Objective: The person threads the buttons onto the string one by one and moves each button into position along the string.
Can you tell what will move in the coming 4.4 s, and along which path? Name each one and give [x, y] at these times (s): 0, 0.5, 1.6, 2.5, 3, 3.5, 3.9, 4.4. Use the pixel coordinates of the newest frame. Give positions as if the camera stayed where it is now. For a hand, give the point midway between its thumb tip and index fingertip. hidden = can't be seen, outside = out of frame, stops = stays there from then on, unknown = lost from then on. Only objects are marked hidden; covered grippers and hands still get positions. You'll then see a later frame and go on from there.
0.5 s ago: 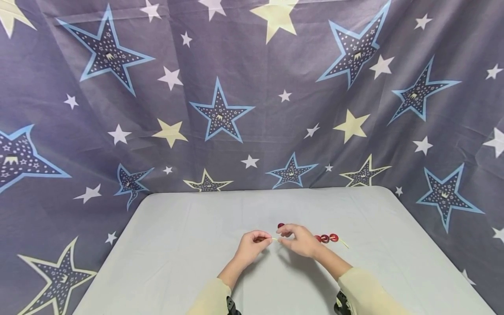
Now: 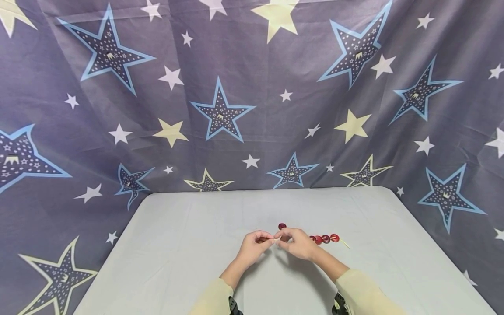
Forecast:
pale yellow string: [276, 240] [277, 240] [296, 253] [293, 253] [295, 255] [295, 253] stops
left hand: [269, 239] [270, 239] [277, 228] [278, 225] stops
right hand: [270, 239] [273, 242] [282, 248] [281, 249] [281, 249] [281, 246] [282, 244] [284, 242]

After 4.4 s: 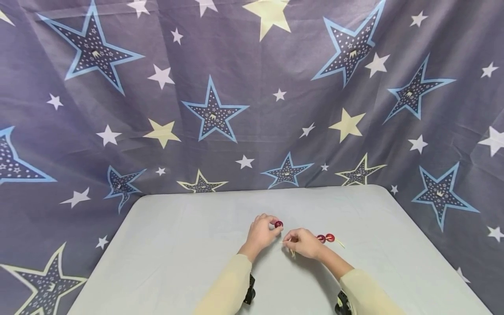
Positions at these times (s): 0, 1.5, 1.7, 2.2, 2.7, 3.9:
dark red button: [278, 224] [268, 231] [267, 232] [264, 233] [264, 233] [268, 236]
pale yellow string: [292, 251] [291, 248] [290, 248] [287, 246] [283, 243] [279, 237]
left hand: [276, 224] [265, 231] [264, 231] [261, 233] [260, 233] [264, 236]
right hand: [279, 243] [278, 238] [277, 238] [275, 236] [269, 236] [268, 238]

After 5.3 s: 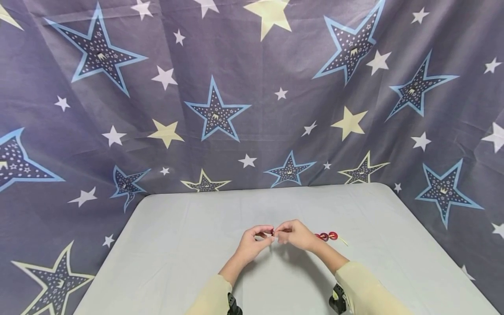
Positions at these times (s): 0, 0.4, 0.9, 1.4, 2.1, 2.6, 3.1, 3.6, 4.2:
dark red button: [272, 232] [273, 232] [274, 232] [274, 233] [275, 232] [274, 233] [275, 235] [278, 235] [282, 235]

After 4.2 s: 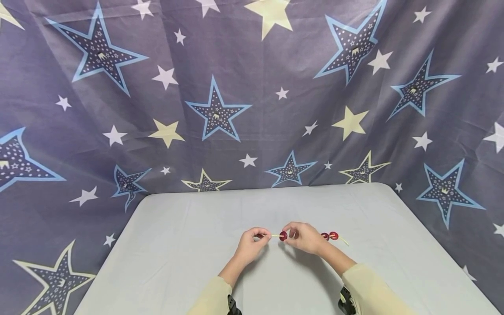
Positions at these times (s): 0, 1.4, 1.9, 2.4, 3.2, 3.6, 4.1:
dark red button: [283, 235] [293, 236] [296, 236] [299, 237] stops
pale yellow string: [278, 235] [285, 237] [287, 236] [288, 237] [290, 238] stops
left hand: [265, 234] [263, 236] [264, 234] [262, 234] [262, 236] [261, 240] [260, 243]
right hand: [278, 235] [288, 237] [292, 237] [294, 237] [298, 238] [305, 234] [332, 235]

